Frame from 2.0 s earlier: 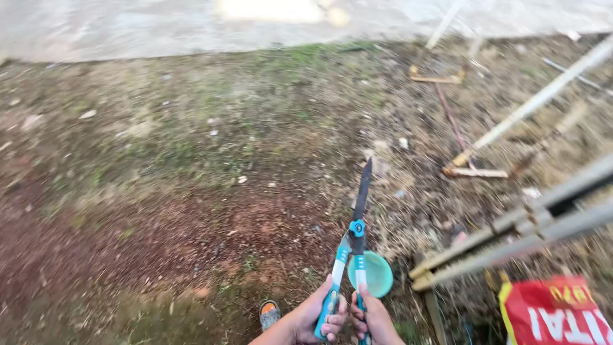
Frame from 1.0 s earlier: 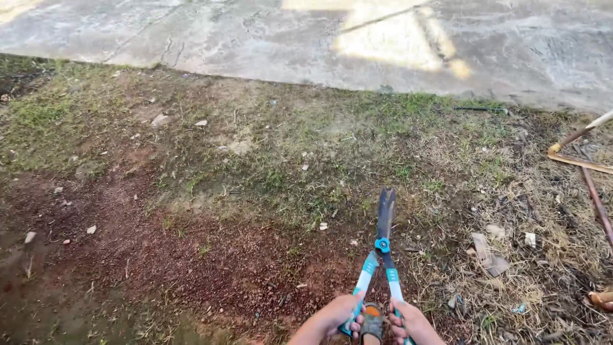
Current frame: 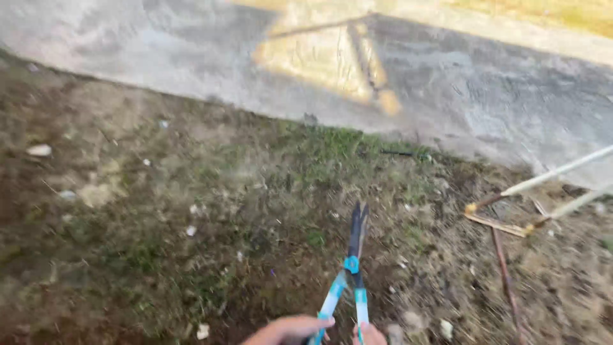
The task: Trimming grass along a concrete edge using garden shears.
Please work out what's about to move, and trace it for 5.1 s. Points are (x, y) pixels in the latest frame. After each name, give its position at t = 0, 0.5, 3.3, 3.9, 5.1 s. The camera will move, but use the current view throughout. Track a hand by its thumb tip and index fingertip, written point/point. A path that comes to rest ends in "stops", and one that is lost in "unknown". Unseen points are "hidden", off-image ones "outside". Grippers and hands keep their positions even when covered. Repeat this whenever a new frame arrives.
teal and white garden shears: (351, 265) (417, 159) (353, 145) (345, 164) (332, 162)
left hand: (334, 316)/(326, 335) (391, 190)/(396, 205) unknown
right hand: (367, 318)/(362, 328) (424, 199)/(414, 207) (363, 131)/(366, 132) (353, 154)/(355, 154) (345, 162)/(351, 164)

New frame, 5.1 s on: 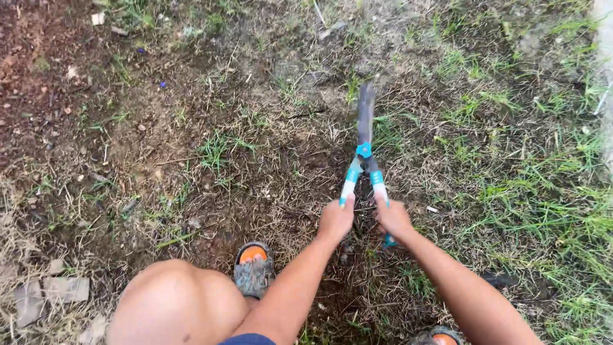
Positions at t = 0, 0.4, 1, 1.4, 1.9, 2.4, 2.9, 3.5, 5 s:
teal and white garden shears: (364, 151) (356, 154) (344, 148) (344, 140) (414, 176) (420, 172) (428, 167) (442, 151) (439, 151)
left hand: (349, 198)/(344, 214) (324, 187)/(313, 198) (328, 182)/(316, 195) (348, 183)/(346, 199) (367, 184)/(348, 184) (389, 199)/(369, 205) (395, 197)/(377, 207) (405, 169)/(383, 174) (403, 171)/(382, 174)
right hand: (379, 196)/(380, 216) (386, 191)/(396, 209) (360, 182)/(363, 199) (366, 179)/(370, 199) (428, 223)/(428, 241) (419, 215)/(415, 232) (415, 210)/(405, 226) (448, 195)/(443, 213) (433, 193)/(426, 207)

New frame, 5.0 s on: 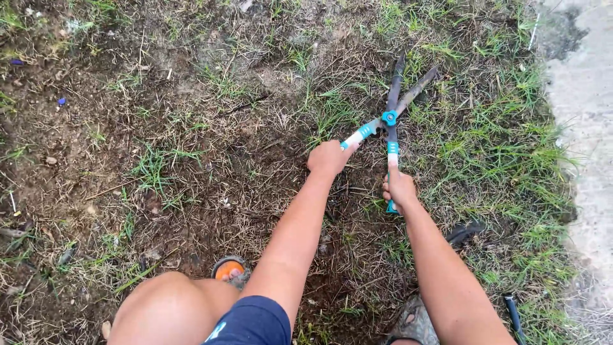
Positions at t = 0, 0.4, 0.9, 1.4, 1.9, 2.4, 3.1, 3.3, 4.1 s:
teal and white garden shears: (390, 118) (395, 117) (391, 116) (360, 114) (323, 175) (321, 160) (337, 166) (336, 164) (412, 190)
left hand: (358, 147)/(337, 154) (366, 150)/(348, 158) (374, 160)/(362, 174) (353, 171)/(350, 190) (292, 214)/(280, 226) (312, 205)/(305, 219) (306, 200)/(288, 211) (316, 200)/(302, 214) (369, 194)/(340, 180)
right hand: (392, 162)/(387, 178) (393, 161)/(386, 177) (395, 160)/(390, 177) (387, 161)/(392, 181) (358, 212)/(365, 226) (333, 202)/(334, 221) (347, 212)/(346, 228) (335, 206)/(330, 223) (400, 232)/(390, 246)

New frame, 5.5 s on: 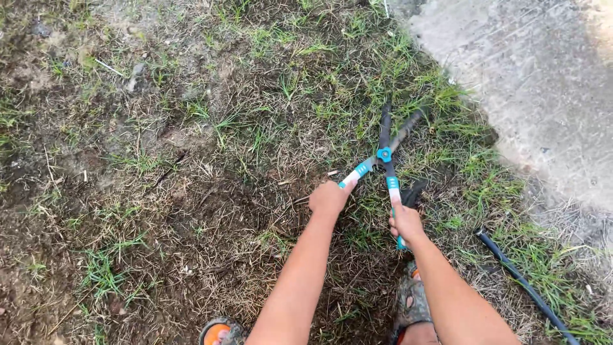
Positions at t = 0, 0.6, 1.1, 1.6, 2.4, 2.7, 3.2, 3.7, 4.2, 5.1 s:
teal and white garden shears: (384, 155) (402, 130) (407, 134) (387, 65) (358, 72) (373, 112) (364, 110) (380, 111) (433, 150) (428, 129)
left hand: (356, 184)/(336, 194) (373, 173)/(359, 188) (380, 165)/(360, 178) (373, 121)/(359, 143) (320, 117)/(303, 129) (334, 137)/(314, 147) (341, 147)/(328, 164) (340, 139)/(321, 154) (394, 165)/(369, 171) (394, 161)/(376, 173)
right hand: (394, 197)/(390, 214) (397, 182)/(389, 199) (411, 177)/(405, 194) (395, 122)/(391, 141) (387, 122)/(389, 137) (390, 155)/(392, 174) (368, 155)/(366, 173) (382, 163)/(379, 184) (441, 196)/(437, 213) (419, 171)/(411, 195)

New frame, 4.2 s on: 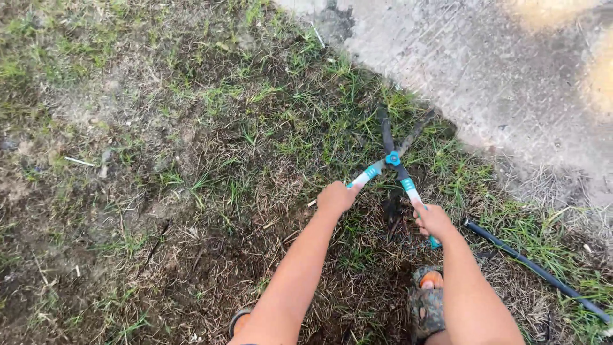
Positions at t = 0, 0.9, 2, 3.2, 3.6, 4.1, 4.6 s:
teal and white garden shears: (393, 159) (382, 142) (375, 159) (325, 173) (313, 174) (307, 171) (291, 166)
left hand: (361, 184)/(342, 194) (360, 180)/(348, 194) (343, 181)/(314, 177) (286, 190)/(265, 197) (283, 202)/(265, 214) (288, 208)/(274, 225) (272, 204)/(258, 221)
right hand: (413, 199)/(415, 215) (386, 183)/(385, 206) (366, 202)/(358, 217) (335, 219)/(337, 234) (320, 215)/(321, 233) (308, 213)/(307, 234) (308, 207)/(312, 225)

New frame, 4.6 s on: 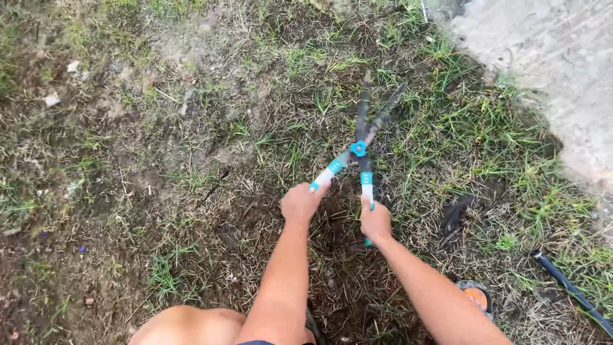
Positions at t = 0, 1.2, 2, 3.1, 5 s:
teal and white garden shears: (358, 149) (337, 93) (307, 92) (331, 83) hidden
left hand: (329, 184)/(311, 195) (321, 134)/(314, 154) (301, 135)/(299, 155) (309, 131)/(297, 146) unknown
right hand: (364, 196)/(362, 214) (343, 134)/(345, 153) (321, 132)/(325, 149) (324, 151)/(324, 142) unknown

